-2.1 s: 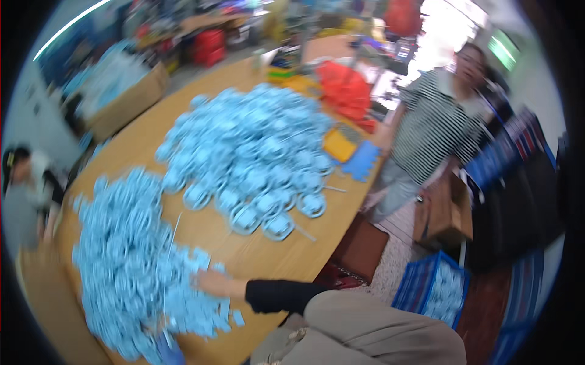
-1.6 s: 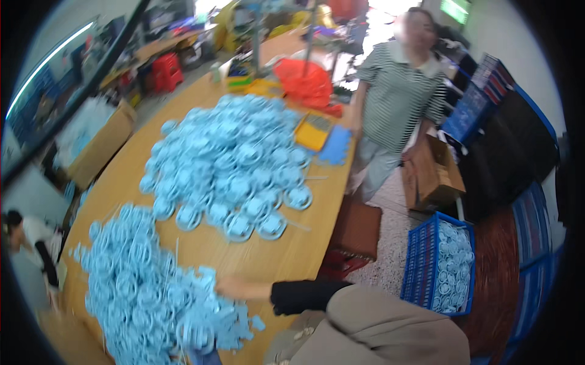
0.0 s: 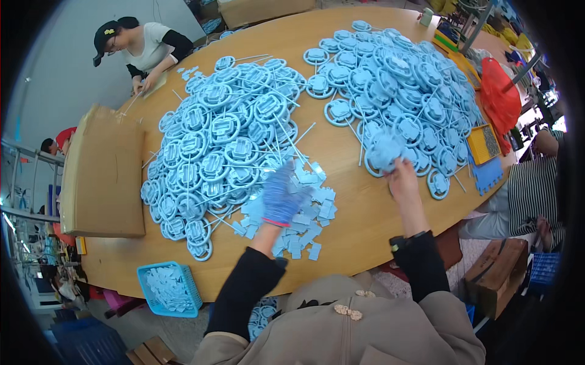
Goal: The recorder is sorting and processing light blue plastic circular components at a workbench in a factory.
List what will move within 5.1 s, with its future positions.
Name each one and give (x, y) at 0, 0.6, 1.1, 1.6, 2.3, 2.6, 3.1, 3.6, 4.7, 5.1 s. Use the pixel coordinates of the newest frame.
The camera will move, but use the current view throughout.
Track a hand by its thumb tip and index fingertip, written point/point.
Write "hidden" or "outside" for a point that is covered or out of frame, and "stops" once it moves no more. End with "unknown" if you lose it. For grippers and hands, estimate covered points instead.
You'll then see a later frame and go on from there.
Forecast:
light blue plastic ring with stem: (386, 149) (363, 143) stops
light blue plastic ring with stem: hidden hidden (273, 185) (291, 195) (324, 212) (341, 194) (358, 206) (382, 175) (373, 162) (375, 163)
small light blue plastic tab: hidden hidden hidden hidden (372, 182) (387, 188) (384, 183) (380, 178) (376, 167) (375, 164)
left hand: (309, 189)/(291, 162) (241, 166)/(229, 142) (261, 174)/(245, 139) (243, 175)/(235, 158) (313, 205)/(315, 194) (334, 189)/(335, 181) (352, 185)/(360, 181) (376, 170)/(372, 154) (292, 195)/(278, 177) (277, 198)/(264, 179)
right hand: (392, 159)/(391, 153) (303, 198)/(303, 180) (316, 202)/(319, 196) (327, 203)/(326, 201) (384, 182)/(380, 181) (396, 183)/(392, 180) (364, 198)/(366, 186) (392, 183)/(400, 169) (370, 167)/(374, 159) (322, 195)/(323, 188)

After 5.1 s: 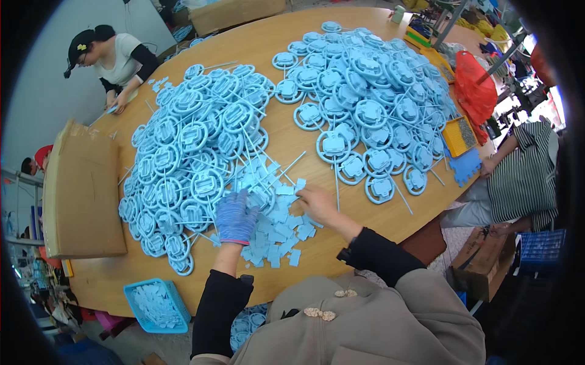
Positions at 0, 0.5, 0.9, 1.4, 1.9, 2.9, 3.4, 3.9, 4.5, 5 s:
light blue plastic ring with stem: (256, 198) (259, 194) (281, 209) (300, 199) (323, 203) (321, 194) (325, 189) (344, 177) (381, 105) (381, 105)
small light blue plastic tab: (300, 185) (287, 201) (291, 207) (316, 206) (320, 204) (327, 200) (331, 195) (346, 179) (381, 105) (381, 105)
left hand: (255, 208)/(241, 190) (267, 204)/(250, 174) (285, 217)/(271, 177) (298, 201)/(296, 188) (326, 213)/(321, 190) (321, 200)/(322, 188) (329, 198)/(317, 180) (348, 175)/(341, 166) (368, 99)/(354, 81) (321, 176)/(319, 159)
right hand: (300, 202)/(300, 195) (300, 209)/(300, 205) (297, 208)/(290, 205) (328, 209)/(325, 200) (328, 212)/(337, 193) (338, 199)/(343, 194) (341, 194)/(343, 196) (356, 182)/(352, 180) (405, 240)/(393, 225) outside

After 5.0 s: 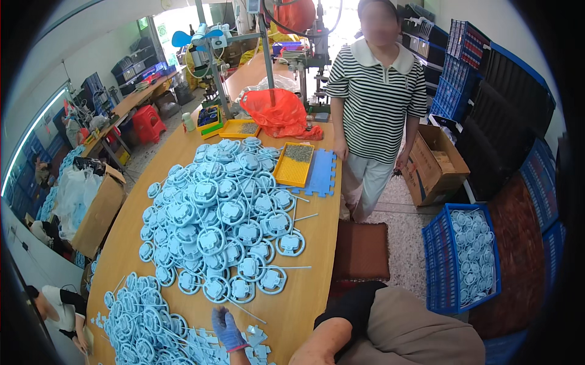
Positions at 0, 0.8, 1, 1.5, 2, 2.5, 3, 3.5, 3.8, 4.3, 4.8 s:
light blue plastic ring with stem: (216, 288) (216, 288) (216, 288) (216, 288) (213, 313) (212, 313) (193, 289) hidden hidden hidden hidden
light blue plastic ring with stem: (240, 289) (247, 304) (249, 307) (260, 303) (259, 296) (231, 272) (224, 270) hidden hidden hidden hidden
left hand: (228, 316)/(216, 307) (254, 321)/(237, 313) (258, 317)/(241, 309) (260, 318)/(247, 309) (224, 316)/(201, 307) (224, 319)/(206, 298) (200, 302)/(181, 279) (214, 250)/(187, 236) (214, 258)/(191, 245) (221, 266)/(198, 261) (297, 298)/(279, 286)
right hand: outside (331, 275)/(326, 269) (359, 186)/(357, 191) (265, 306)/(264, 280) (259, 299)/(257, 277) (232, 276)/(225, 258) (237, 274)/(233, 253) (380, 160)/(382, 151) (378, 177)/(376, 173) (381, 168)/(373, 168) (361, 168)/(353, 169)

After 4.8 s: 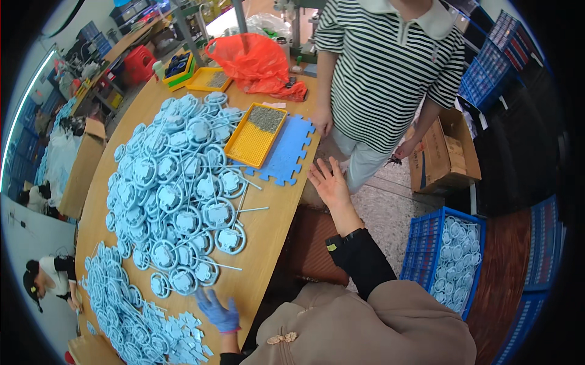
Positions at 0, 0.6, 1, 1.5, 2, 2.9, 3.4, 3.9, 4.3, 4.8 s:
light blue plastic ring with stem: hidden hidden hidden hidden hidden hidden hidden (156, 343) (161, 331) (168, 337)
left hand: (228, 298)/(207, 288) (238, 314)/(217, 311) (236, 315)/(214, 310) unknown
right hand: (337, 162)/(329, 158) (292, 173)/(286, 170) (306, 161)/(298, 153) (304, 170)/(293, 165) (299, 179)/(293, 173) (273, 194)/(267, 171) (286, 200)/(262, 205) (161, 334)/(159, 320) (195, 329)/(185, 323) (185, 330)/(184, 326)

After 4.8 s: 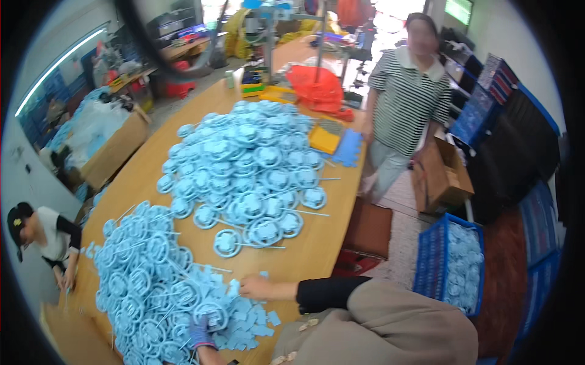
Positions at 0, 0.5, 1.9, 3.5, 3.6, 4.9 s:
light blue plastic ring with stem: (210, 315) (243, 286) (288, 214) (245, 189) (250, 202) (250, 202)
small light blue plastic tab: (234, 287) (248, 287) hidden (238, 195) (244, 199) (244, 199)
left hand: (206, 317)/(197, 309) (242, 297)/(234, 283) (299, 220)/(277, 211) (258, 192)/(237, 187) (265, 202)/(245, 185) (270, 313)/(248, 311)
right hand: (247, 295)/(245, 291) (258, 282)/(254, 279) (307, 218)/(304, 224) (315, 229)/(312, 226) (319, 229)/(315, 227) (341, 150)/(334, 137)

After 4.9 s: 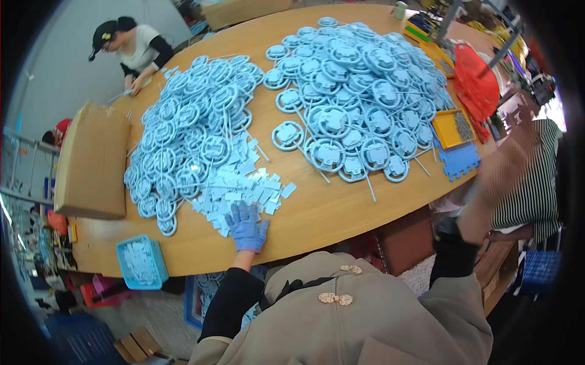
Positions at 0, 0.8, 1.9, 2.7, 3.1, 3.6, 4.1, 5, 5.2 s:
light blue plastic ring with stem: hidden hidden (227, 143) (234, 182) (217, 199) (241, 183) (251, 182) (321, 153) (321, 157)
left hand: (265, 223)/(251, 206) (232, 184)/(225, 170) (222, 159)/(226, 135) (233, 187)/(240, 181) (221, 198)/(227, 193) (239, 187)/(244, 182) (251, 189)/(253, 176) (243, 198)/(243, 189) (241, 197)/(238, 188)
right hand: (455, 150)/(459, 131) (261, 174)/(259, 161) (242, 189)/(240, 173) (240, 191)/(241, 183) (260, 195)/(263, 194) (247, 188)/(245, 179) (256, 178)/(263, 176) (326, 136)/(326, 136) (286, 165)/(290, 161)

